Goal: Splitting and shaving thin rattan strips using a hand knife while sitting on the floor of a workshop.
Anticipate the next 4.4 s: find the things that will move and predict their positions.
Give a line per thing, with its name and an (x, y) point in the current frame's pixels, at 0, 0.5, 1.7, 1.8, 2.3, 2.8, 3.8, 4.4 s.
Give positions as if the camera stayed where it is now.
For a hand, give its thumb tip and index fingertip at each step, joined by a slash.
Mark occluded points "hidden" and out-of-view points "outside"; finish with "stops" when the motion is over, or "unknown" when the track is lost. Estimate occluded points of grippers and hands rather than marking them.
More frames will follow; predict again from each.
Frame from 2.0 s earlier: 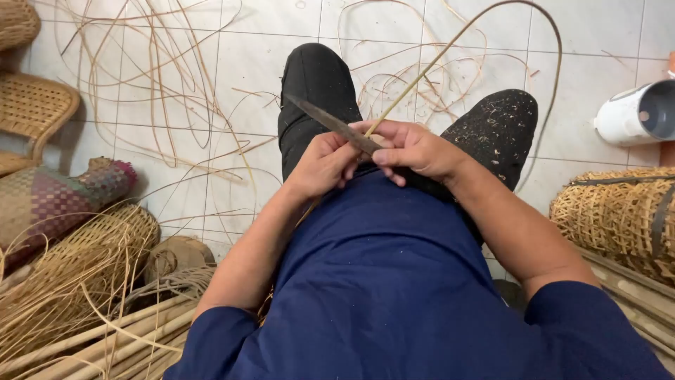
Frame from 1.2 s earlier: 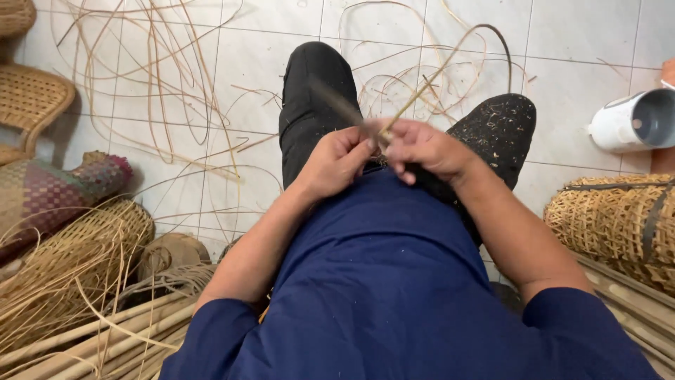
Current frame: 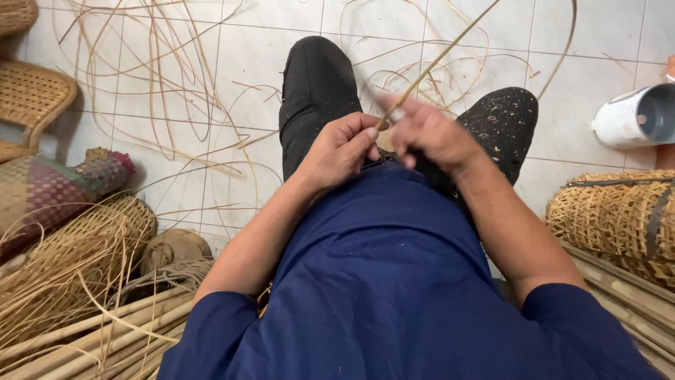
pointed knife with black handle: (392, 114) (372, 114) (372, 116) (372, 114) (371, 117) stops
long thin rattan strip: (432, 64) (433, 65) (432, 72) (434, 72) (434, 76) (430, 72) (436, 78) (430, 74)
left hand: (370, 133)/(384, 128) (385, 129)/(389, 137) (387, 128)/(393, 139) (379, 129)/(384, 140) (380, 135)/(385, 137) (387, 135)/(382, 145) (380, 129)/(376, 136) (389, 135)/(384, 141)
right hand: (395, 130)/(381, 101) (388, 139)/(376, 96) (386, 144)/(375, 95) (388, 143)/(378, 93) (385, 145)/(378, 93) (381, 151)/(373, 95) (386, 144)/(378, 92) (385, 150)/(370, 95)

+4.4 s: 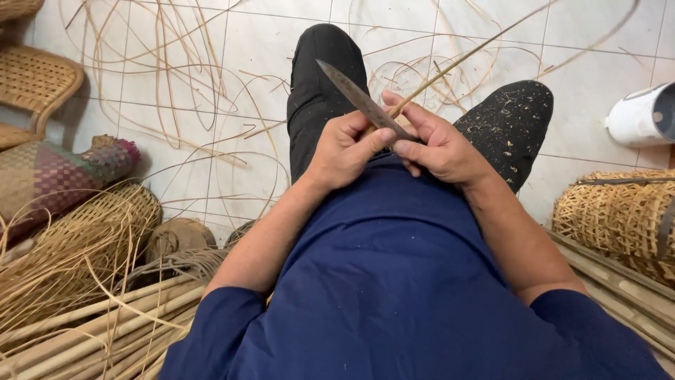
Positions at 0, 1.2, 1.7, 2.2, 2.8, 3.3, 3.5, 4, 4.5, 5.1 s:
pointed knife with black handle: (380, 117) (528, 70) (505, 87) (438, 91) (462, 96) (511, 70) (383, 128) (428, 104) (424, 99) (400, 119)
long thin rattan strip: (443, 72) (463, 64) (459, 68) (462, 67) (468, 79) (465, 72) (460, 71) (462, 72) (460, 77) (454, 70)
left hand: (400, 133)/(394, 140) (365, 136)/(383, 135) (377, 129)/(394, 130) (380, 137)/(392, 138) (385, 142)/(387, 141) (383, 145)/(392, 150) (386, 142)/(400, 145) (384, 140)/(396, 142) (388, 148)/(400, 147) (403, 140)/(409, 128)
right hand: (395, 149)/(381, 93) (533, 53)/(520, 12) (494, 79)/(486, 30) (443, 113)/(429, 71) (458, 109)/(445, 73) (511, 65)/(499, 27) (410, 163)/(384, 119) (436, 124)/(422, 84) (436, 125)/(425, 84) (411, 149)/(402, 103)

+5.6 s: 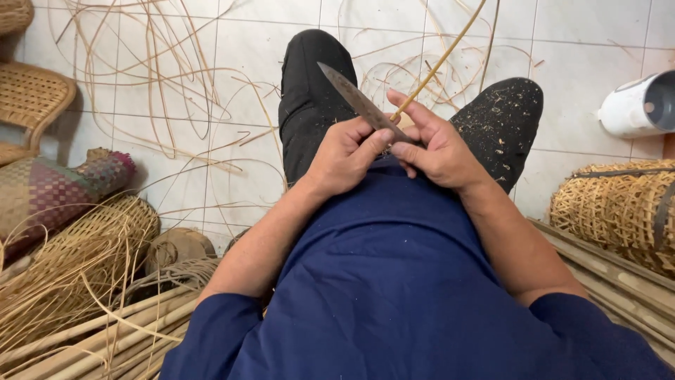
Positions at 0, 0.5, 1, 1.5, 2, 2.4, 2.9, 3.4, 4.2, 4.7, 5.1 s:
pointed knife with black handle: (377, 118) (413, 93) (373, 120) (372, 121) (376, 123) (376, 124) (372, 123) (403, 100) (502, 80) (431, 111) (440, 96)
long thin rattan strip: (436, 68) (433, 66) (433, 72) (430, 69) (439, 67) (450, 74) (431, 68) (436, 68) (455, 69) (447, 68) (456, 70)
left hand: (387, 132)/(391, 146) (381, 142)/(392, 134) (392, 133)/(389, 151) (391, 133)/(397, 139) (394, 134)/(396, 145) (391, 136)/(390, 144) (395, 139)/(394, 145) (384, 138)/(398, 127) (381, 138)/(395, 140) (385, 134)/(397, 139) (376, 142)/(387, 142)
right hand: (395, 150)/(390, 94) (416, 123)/(416, 71) (392, 152)/(387, 94) (390, 152)/(378, 99) (394, 154)/(381, 102) (393, 155)/(381, 103) (390, 154)/(378, 95) (406, 129)/(399, 78) (510, 53)/(488, 15) (430, 123)/(406, 81) (443, 115)/(426, 67)

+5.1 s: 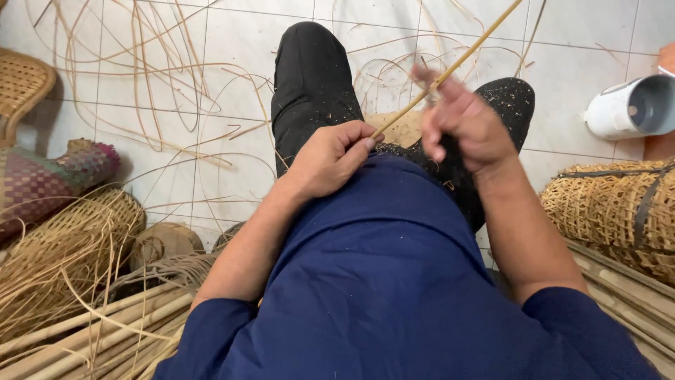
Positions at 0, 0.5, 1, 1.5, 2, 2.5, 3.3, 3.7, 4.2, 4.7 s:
pointed knife with black handle: (432, 97) (417, 94) (378, 114) (450, 83) (466, 95) (377, 129) (400, 112) (378, 117) (497, 65) (406, 109)
long thin rattan strip: (448, 72) (452, 67) (443, 70) (437, 84) (437, 80) (439, 88) (438, 69) (463, 74) (453, 70) (443, 67)
left hand: (368, 142)/(379, 143) (380, 135)/(397, 123) (394, 133)/(402, 140) (375, 147)/(388, 144) (371, 146)/(380, 139) (376, 144)/(382, 154) (376, 141)/(390, 141) (370, 137)/(384, 138) (359, 142)/(375, 143) (376, 134)/(388, 135)
right hand: (435, 117)/(419, 67) (424, 120)/(413, 78) (394, 146)/(388, 95) (447, 98)/(439, 55) (461, 81)/(444, 39) (399, 159)/(383, 116) (413, 136)/(397, 98) (402, 153)/(378, 104) (503, 68)/(488, 16) (413, 133)/(394, 90)

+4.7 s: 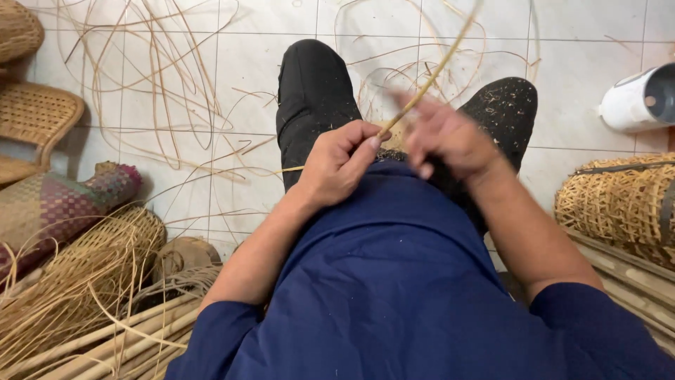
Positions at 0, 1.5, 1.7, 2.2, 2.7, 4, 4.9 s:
pointed knife with black handle: (406, 114) (378, 139) (418, 106) (370, 133) (378, 126) (361, 126) (366, 120)
long thin rattan strip: (438, 72) (404, 78) (422, 80) (432, 81) (407, 80) (408, 77) (412, 77)
left hand: (377, 140)/(389, 140) (373, 157)/(386, 159) (373, 153)/(388, 146) (375, 147)/(382, 140) (371, 144)/(382, 152) (372, 147)/(382, 123) (373, 138)/(378, 145)
right hand: (415, 137)/(394, 97) (399, 165)/(378, 115) (428, 123)/(400, 89) (400, 156)/(379, 121) (398, 149)/(380, 95) (380, 156)/(370, 88) (381, 148)/(376, 88)

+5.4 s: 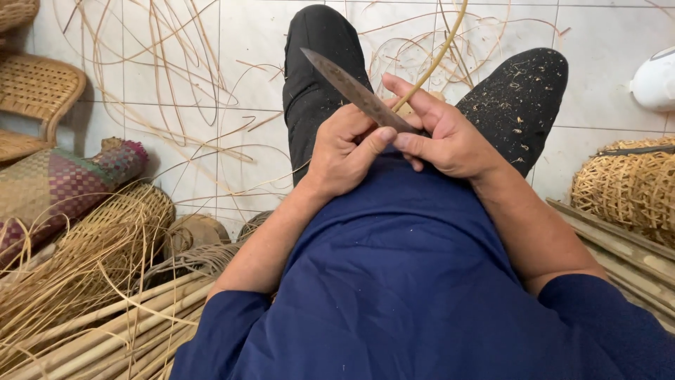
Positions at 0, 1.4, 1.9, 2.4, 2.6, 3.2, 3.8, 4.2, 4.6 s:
pointed knife with black handle: (378, 110) (381, 111) (520, 45) (514, 59) (381, 119) (470, 60) (447, 81) (427, 74) (477, 64)
long thin rattan strip: (441, 55) (430, 60) (440, 51) (462, 44) (450, 44) (459, 51) (433, 69) (448, 65) (464, 54)
left hand: (397, 123)/(395, 134) (379, 124)/(385, 121) (368, 138)/(377, 132) (375, 136)/(387, 134) (377, 129)/(384, 138) (377, 125)/(389, 124) (382, 126)/(393, 132) stops
right hand: (399, 141)/(384, 80) (399, 144)/(380, 83) (511, 62)/(511, 12) (508, 38)/outside (411, 151)/(385, 106) (475, 74)/(446, 19) (446, 103)/(427, 52) (442, 103)/(426, 58) (476, 74)/(469, 14)

